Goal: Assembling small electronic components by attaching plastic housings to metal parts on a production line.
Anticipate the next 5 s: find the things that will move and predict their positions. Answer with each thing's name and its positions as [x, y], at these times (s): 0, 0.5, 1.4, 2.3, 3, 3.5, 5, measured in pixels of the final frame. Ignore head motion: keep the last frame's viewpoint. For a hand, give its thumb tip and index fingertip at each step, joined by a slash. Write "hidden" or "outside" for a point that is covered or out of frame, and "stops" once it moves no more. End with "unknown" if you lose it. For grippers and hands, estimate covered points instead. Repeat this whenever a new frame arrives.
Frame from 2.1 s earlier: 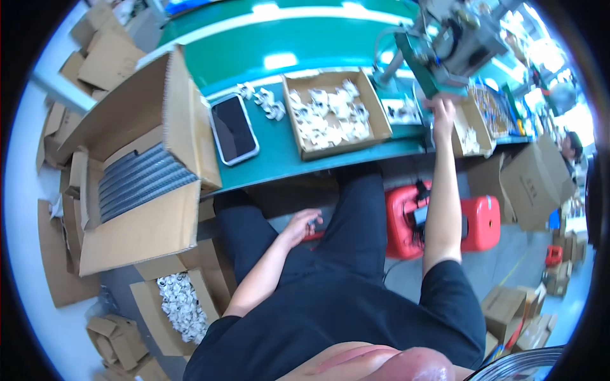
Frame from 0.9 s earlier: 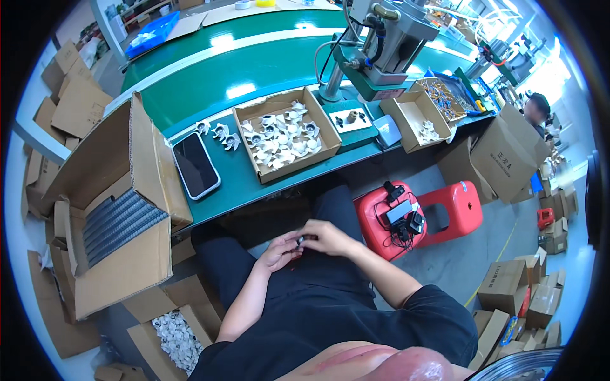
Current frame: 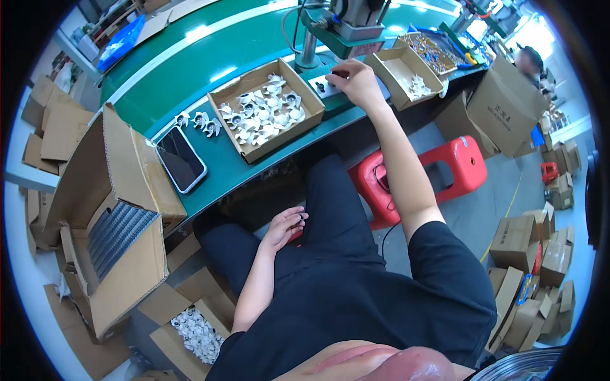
white plastic impeller: hidden hidden [420, 84] [346, 75] [346, 74] [343, 71] [345, 78]
right hand: [329, 79]/[335, 72] [410, 75]/[422, 73] [414, 75]/[411, 72] [346, 64]/[343, 66] [348, 65]/[345, 65] [356, 54]/[349, 59] [341, 82]/[350, 72]

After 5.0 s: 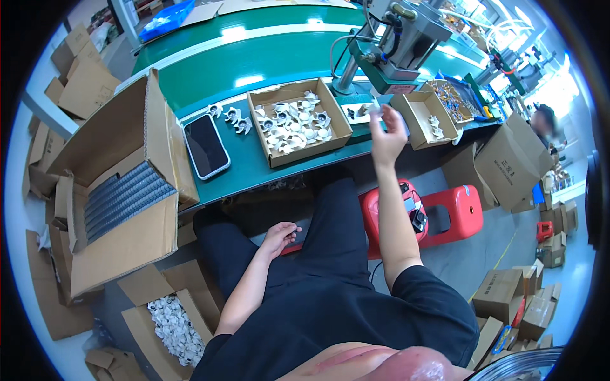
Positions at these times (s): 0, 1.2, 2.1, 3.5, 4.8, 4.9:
small metal ring: hidden [297, 227] [365, 106] stops
white plastic impeller: hidden hidden hidden [413, 97] [374, 105] [374, 104]
small metal ring: hidden hidden [287, 235] [300, 233] [305, 233] [305, 233]
right hand: [370, 113]/[380, 106] [303, 225]/[297, 214] [368, 106]/[374, 105] [418, 93]/[414, 90] [375, 100]/[373, 102] [377, 100]/[372, 99]

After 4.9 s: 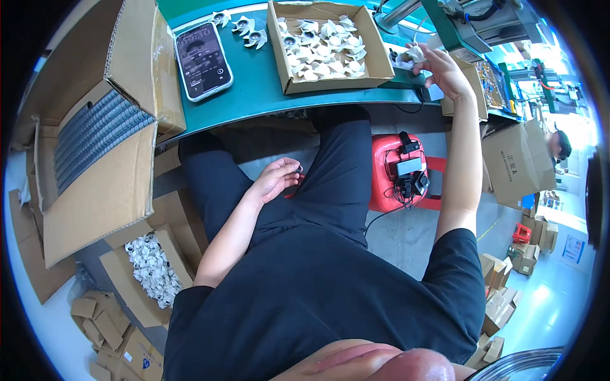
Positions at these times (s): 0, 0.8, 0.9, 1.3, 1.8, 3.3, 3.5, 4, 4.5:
small metal ring: [300, 169] [298, 166] [298, 163] [288, 159] hidden [405, 54] stops
white plastic impeller: hidden hidden hidden hidden hidden [458, 100] [461, 96] [416, 54] [413, 54]
left hand: [294, 164]/[297, 165] [291, 163]/[293, 162] [291, 164]/[293, 161] [281, 167]/[285, 149] [292, 183]/[303, 158] [286, 163]/[297, 163] [289, 162]/[299, 163] [286, 162]/[295, 163] [280, 163]/[291, 163]
right hand: [423, 50]/[414, 47] [424, 54]/[423, 45] [414, 58]/[422, 49] [364, 73]/[386, 51] [295, 188]/[287, 178] [457, 95]/[462, 99] [457, 90]/[460, 92] [426, 51]/[420, 46] [419, 48]/[407, 45]

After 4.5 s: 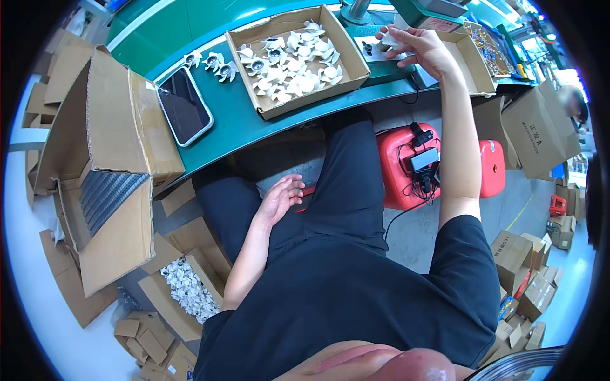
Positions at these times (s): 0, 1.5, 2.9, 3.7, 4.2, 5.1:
white plastic impeller: [392, 39] [378, 52] hidden hidden hidden hidden
stack of metal rings: hidden hidden [99, 165] [216, 277] [278, 312] [284, 258]
small metal ring: hidden hidden hidden hidden [281, 314] [450, 116]
left hand: [288, 180]/[299, 178] [103, 152]/[97, 154] [94, 155]/[102, 155] [282, 277]/[299, 270] [265, 310]/[280, 309] [273, 247]/[287, 251]
right hand: [394, 31]/[384, 31] [374, 52]/[380, 33] [334, 91]/[328, 81] [293, 288]/[280, 282] [286, 308]/[273, 305] [449, 122]/[451, 102]

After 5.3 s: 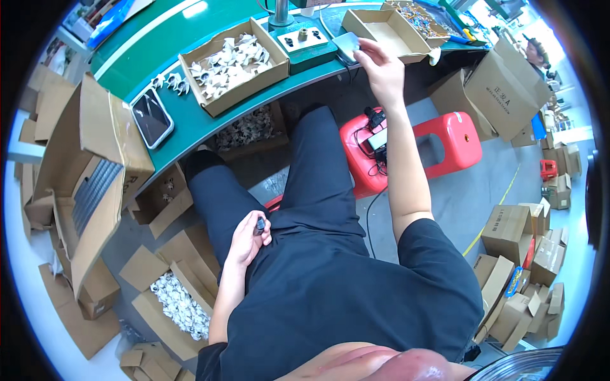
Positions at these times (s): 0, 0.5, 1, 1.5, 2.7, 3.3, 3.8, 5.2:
stack of metal rings: [259, 226] [262, 203] [260, 196] [257, 198] [268, 197] [265, 191] [263, 192] [257, 142]
small metal ring: [357, 50] [307, 31] [306, 35] [306, 35] [306, 35] hidden hidden hidden
white plastic impeller: hidden hidden hidden [404, 56] [316, 30] [328, 34] hidden hidden
left hand: [251, 211]/[263, 217] [256, 192]/[266, 198] [254, 184]/[263, 192] [252, 185]/[260, 192] [265, 185]/[271, 192] [260, 178]/[267, 186] [259, 179]/[266, 188] [240, 129]/[265, 137]
right hand: [361, 52]/[361, 40] [302, 35]/[305, 27] [394, 27]/[395, 20] [402, 57]/[402, 54] [315, 24]/[312, 26] [336, 22]/[334, 26] [290, 52]/[301, 33] [269, 147]/[261, 136]

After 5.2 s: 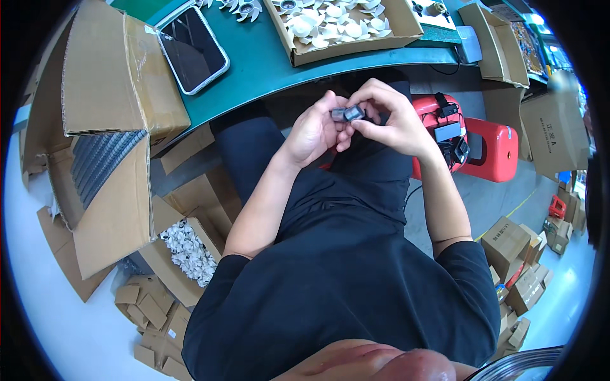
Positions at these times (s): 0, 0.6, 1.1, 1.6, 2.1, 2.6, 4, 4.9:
stack of metal rings: [345, 114] [351, 104] [346, 116] [317, 125] [316, 176] hidden hidden hidden
small metal ring: hidden hidden [356, 109] [463, 32] [432, 6] [432, 6] [432, 6] hidden
left hand: [328, 91]/[355, 109] [357, 115]/[356, 97] [357, 120]/[352, 108] [322, 132]/[326, 135] [311, 166]/[322, 179] [340, 192]/[334, 201] [339, 172]/[334, 182] [336, 162]/[336, 175]
right hand: [359, 125]/[353, 108] [360, 117]/[363, 100] [365, 118]/[356, 95] [453, 38]/[455, 28] [453, 4]/[457, 1] [466, 13]/[467, 17] [447, 14]/[447, 6] [443, 10]/outside

